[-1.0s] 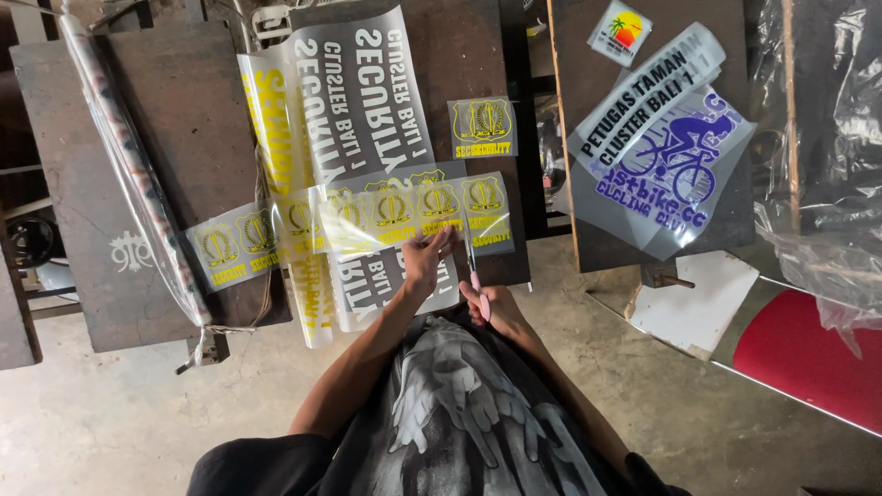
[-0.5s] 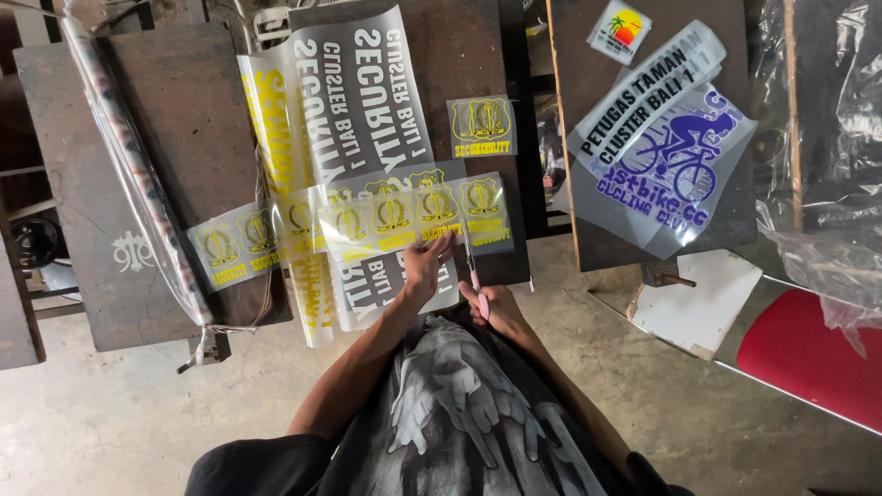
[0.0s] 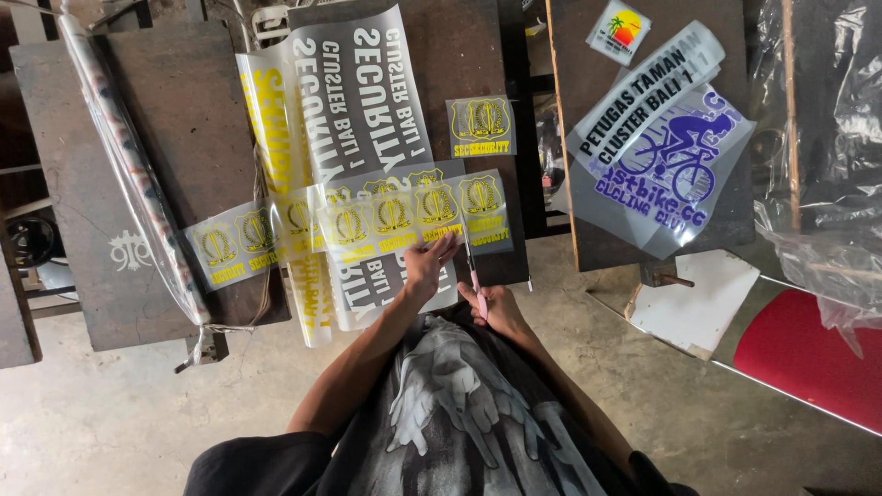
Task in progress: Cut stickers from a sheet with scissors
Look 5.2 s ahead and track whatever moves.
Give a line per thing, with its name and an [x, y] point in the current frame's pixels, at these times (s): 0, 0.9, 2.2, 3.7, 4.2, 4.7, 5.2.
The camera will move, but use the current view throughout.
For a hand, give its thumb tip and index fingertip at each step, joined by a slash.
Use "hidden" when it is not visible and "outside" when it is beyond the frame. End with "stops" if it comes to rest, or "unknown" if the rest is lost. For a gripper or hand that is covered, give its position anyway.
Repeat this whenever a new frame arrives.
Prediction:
pink-handled scissors: [474, 276] [475, 272] [477, 265] [469, 248] [489, 212] [519, 216] [500, 290]
clear strip of yellow security badge stickers: [393, 216] [395, 220] [401, 229] [391, 232] [419, 212] [440, 208] [429, 201]
left hand: [451, 231]/[442, 234] [456, 239]/[445, 242] [461, 251]/[450, 253] [446, 248]/[442, 252] [446, 230]/[434, 222] [451, 228]/[441, 226] [444, 213]/[437, 211]
right hand: [455, 289]/[472, 311] [457, 285]/[472, 305] [457, 277]/[476, 300] [447, 253]/[466, 277] [462, 230]/[472, 224] [498, 233]/[510, 228] [493, 308]/[504, 326]

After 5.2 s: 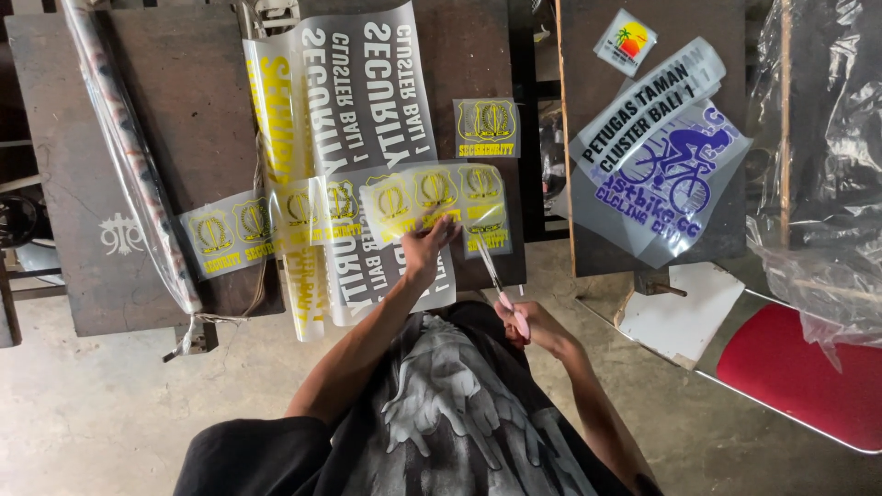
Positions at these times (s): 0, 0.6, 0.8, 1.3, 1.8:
pink-handled scissors: [500, 292] [473, 274] stops
left hand: [448, 212]/[440, 210] [450, 226]/[440, 224] stops
right hand: [494, 309]/[503, 328] [457, 278]/[469, 300] [455, 278]/[466, 301] stops

